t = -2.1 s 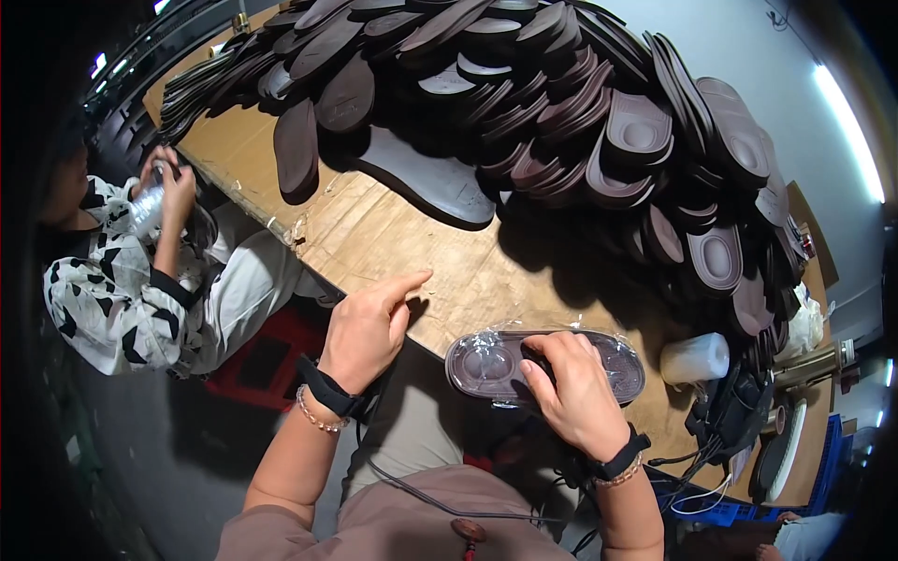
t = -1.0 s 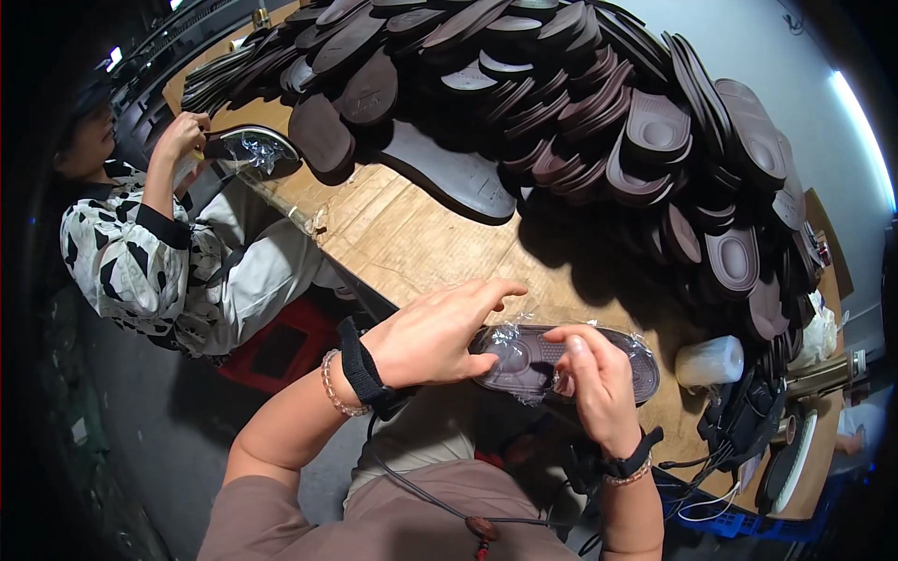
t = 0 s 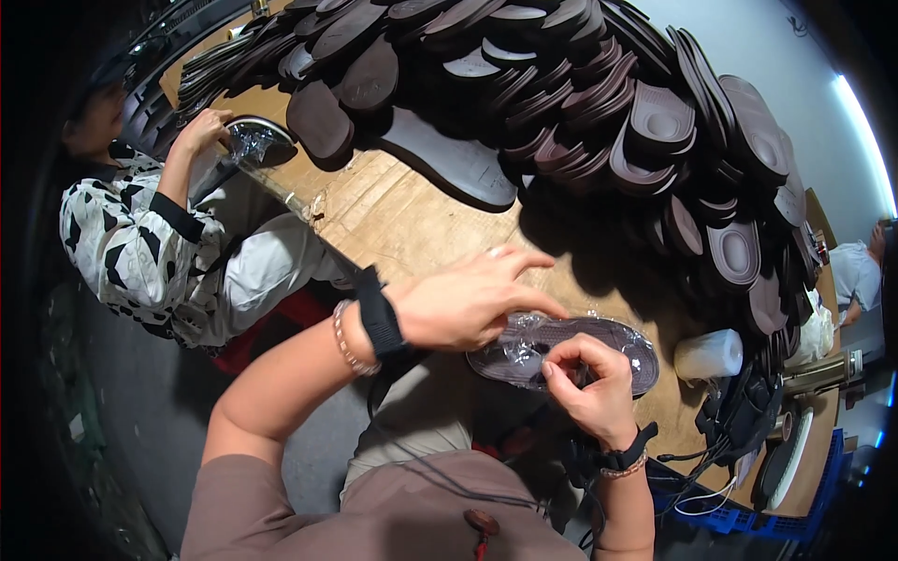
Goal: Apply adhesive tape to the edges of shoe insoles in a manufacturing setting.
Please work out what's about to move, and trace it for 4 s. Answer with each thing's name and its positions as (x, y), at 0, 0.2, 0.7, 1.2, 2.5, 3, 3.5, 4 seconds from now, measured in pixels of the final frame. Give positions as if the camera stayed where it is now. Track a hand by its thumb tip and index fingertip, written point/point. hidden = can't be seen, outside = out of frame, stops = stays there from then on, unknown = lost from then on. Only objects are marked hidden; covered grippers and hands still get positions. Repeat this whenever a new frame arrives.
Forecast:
brown insole wrapped in clear film: (561, 355) (561, 358) (565, 354) (568, 355) (571, 354) (572, 353) (579, 343) (587, 337)
left hand: (499, 323)/(562, 309) (517, 327)/(529, 319) (510, 300)/(514, 294) (509, 288)/(518, 288) (555, 338)/(546, 329) (553, 332)/(540, 322) (564, 334)/(548, 322) (541, 341)/(537, 327)
right hand: (545, 366)/(548, 363) (529, 366)/(537, 361) (539, 373)/(541, 367) (542, 362)/(546, 357) (584, 369)/(587, 337) (560, 430)/(588, 349) (555, 363)/(568, 361) (537, 330)/(549, 338)

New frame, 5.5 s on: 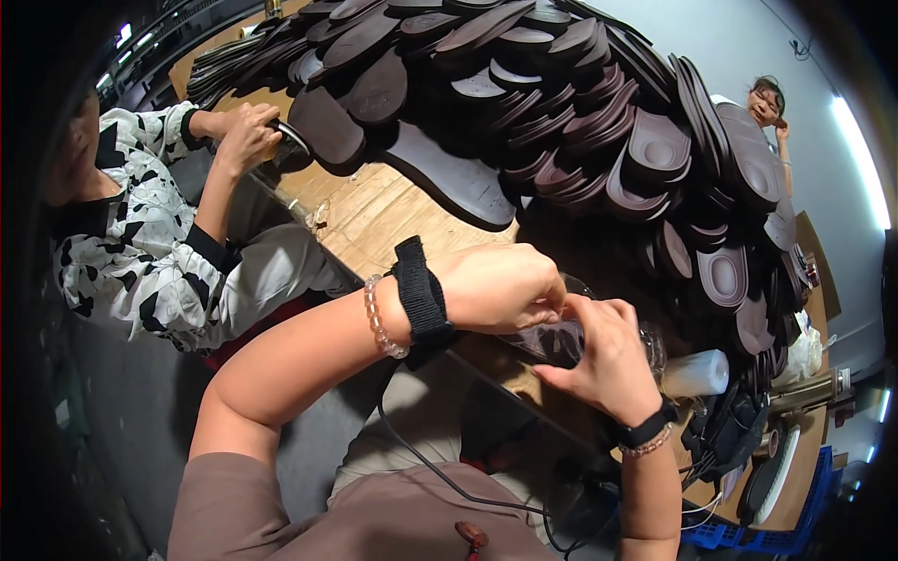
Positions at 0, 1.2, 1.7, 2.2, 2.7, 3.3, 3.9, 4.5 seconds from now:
left hand: (550, 318)/(549, 309) (540, 312)/(541, 304) (535, 292)/(530, 285) (536, 288)/(542, 272) (549, 274)/(561, 223) (539, 265)/(537, 262) (519, 294)/(523, 294) (507, 294)/(515, 291)
right hand: (543, 368)/(563, 299) (640, 347)/(654, 369) (628, 361)/(660, 342) (626, 364)/(658, 342) (623, 366)/(658, 331) (640, 358)/(672, 337) (657, 366)/(659, 359) (639, 374)/(644, 365)

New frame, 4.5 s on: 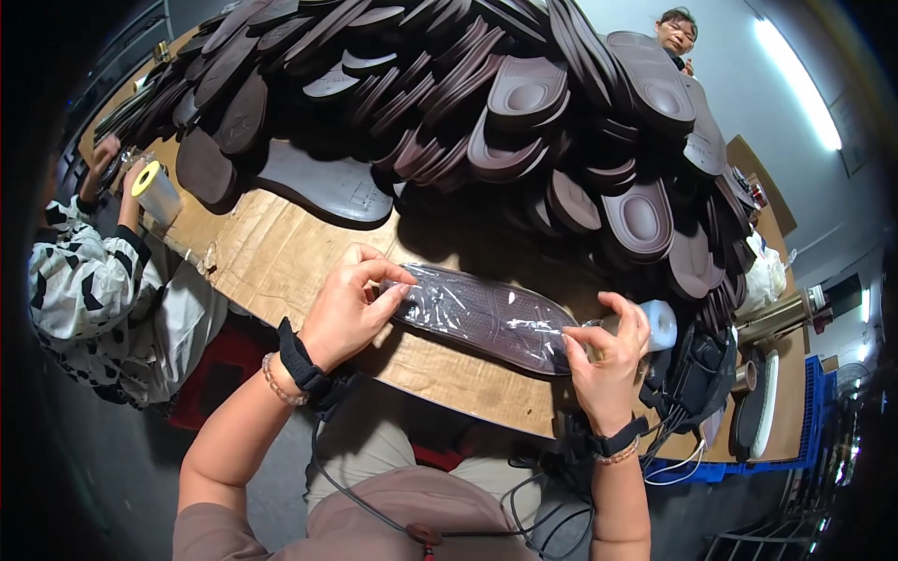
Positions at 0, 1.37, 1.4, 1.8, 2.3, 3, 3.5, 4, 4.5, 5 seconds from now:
brown insole wrapped in clear film: (480, 318) (491, 323) (495, 325) (486, 341) (503, 350) (505, 350) (484, 347) (281, 285) (292, 286) (315, 271)
brown textured insole: (320, 185) (320, 185) (320, 185) (320, 185) (320, 185) (320, 185) (320, 185) (322, 177) (371, 194) (490, 330)
left hand: (401, 290)/(409, 285) (390, 356)/(411, 288) (393, 368)/(414, 297) (397, 378)/(400, 315) (415, 432)/(436, 361) (459, 391)/(459, 323) (447, 387)/(447, 326) (289, 366)/(239, 320) (298, 354)/(250, 305) (394, 388)/(385, 313)
right hand: (573, 342)/(575, 332) (577, 403)/(592, 358) (584, 406)/(596, 362) (545, 395)/(584, 344) (474, 424)/(532, 340) (543, 397)/(594, 328) (486, 431)/(520, 347) (388, 233)/(388, 198) (419, 231)/(438, 236) (625, 357)/(663, 327)

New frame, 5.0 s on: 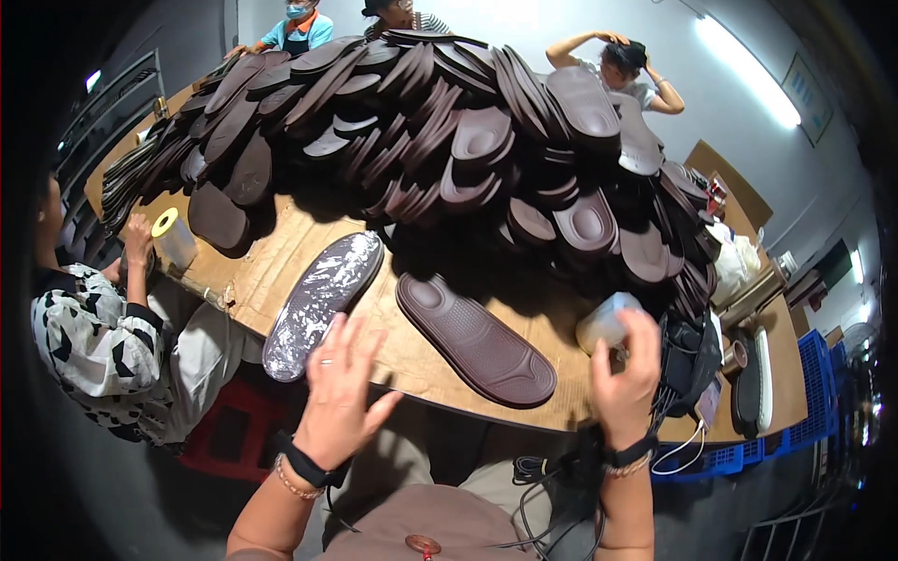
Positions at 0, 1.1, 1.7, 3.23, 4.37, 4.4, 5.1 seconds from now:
clear tape roll with yellow end: (608, 324) (608, 324) (605, 323) (524, 422) (542, 440) (544, 441) (546, 464)
left hand: (393, 399)/(380, 329) (367, 401)/(387, 384) outside (505, 422)/(495, 359) (493, 412)/(493, 418) (495, 413)/(495, 419) (470, 363)/(500, 306)
right hand: (595, 345)/(622, 311) (719, 415)/(709, 399) (621, 333)/(638, 306) (533, 411)/(532, 352) (519, 458)/(550, 390) (522, 461)/(552, 392) (556, 457)/(551, 414)

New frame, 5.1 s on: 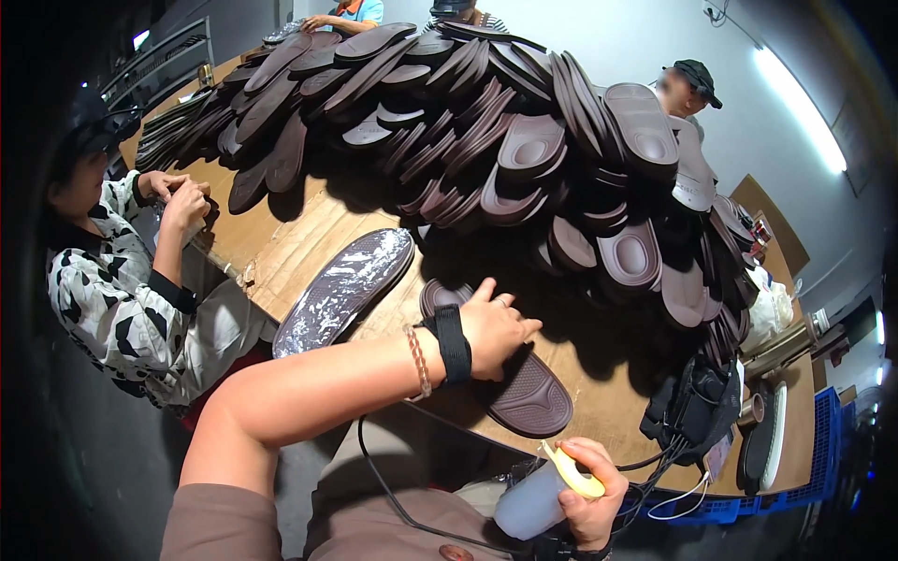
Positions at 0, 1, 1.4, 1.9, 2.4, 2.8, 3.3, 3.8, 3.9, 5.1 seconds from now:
brown textured insole: (502, 362) (482, 391) (467, 392) (460, 393) (466, 396) (475, 400) (475, 400) stops
clear tape roll with yellow end: (547, 494) (534, 475) (520, 479) (518, 482) (523, 487) (518, 500) stops
left hand: (492, 377)/(532, 323) (466, 405)/(490, 368) (461, 439)/(502, 412) (460, 438)/(467, 428) (468, 439)/(463, 432) (468, 451)/(464, 442) (466, 450)/(469, 440) (479, 442)/(482, 430) (478, 444)/(486, 430) (478, 442)/(474, 433)
right hand: (559, 494)/(563, 446) (550, 474)/(534, 416) (528, 485)/(519, 422) (521, 492)/(517, 426) (515, 496)/(527, 429) (528, 491)/(506, 441) (510, 461)/(511, 438) (521, 459)/(525, 442) stops

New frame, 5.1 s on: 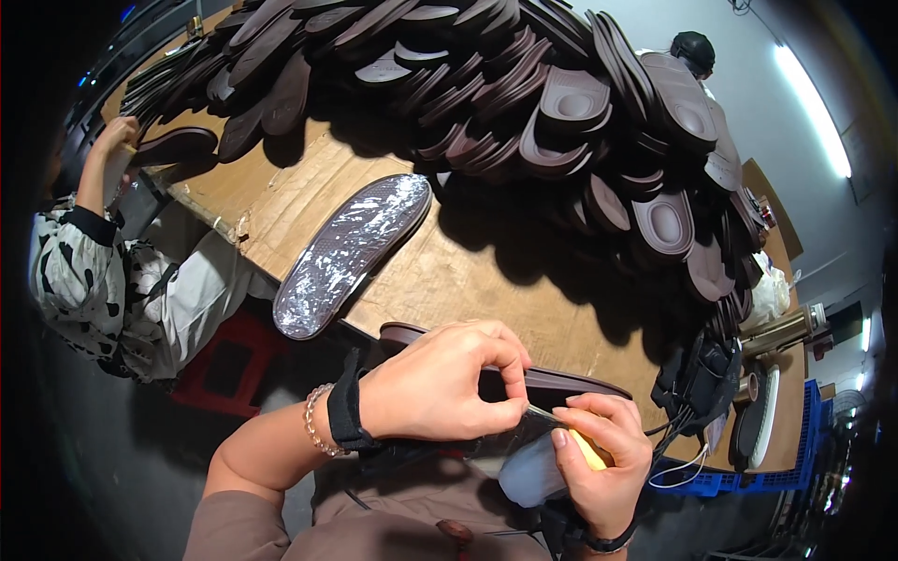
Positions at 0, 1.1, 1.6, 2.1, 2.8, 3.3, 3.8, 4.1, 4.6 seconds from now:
clear tape roll with yellow end: (546, 466) (613, 446) (610, 441) (608, 463) (605, 470) stops
left hand: (515, 415)/(509, 404) (567, 394)/(557, 386) (565, 400)/(554, 393) (559, 415)/(549, 406) (557, 418)/(547, 412) (559, 418)/(553, 411) (563, 418)/(558, 412) (565, 416)/(559, 409) (566, 412)/(563, 407)
right hand: (558, 437)/(561, 413) (592, 453)/(620, 415) (593, 444)/(608, 407) (588, 462)/(604, 425) (586, 467)/(602, 431) (585, 465)/(602, 430) (595, 453)/(608, 425) (598, 446)/(609, 423) (596, 444)/(607, 421)

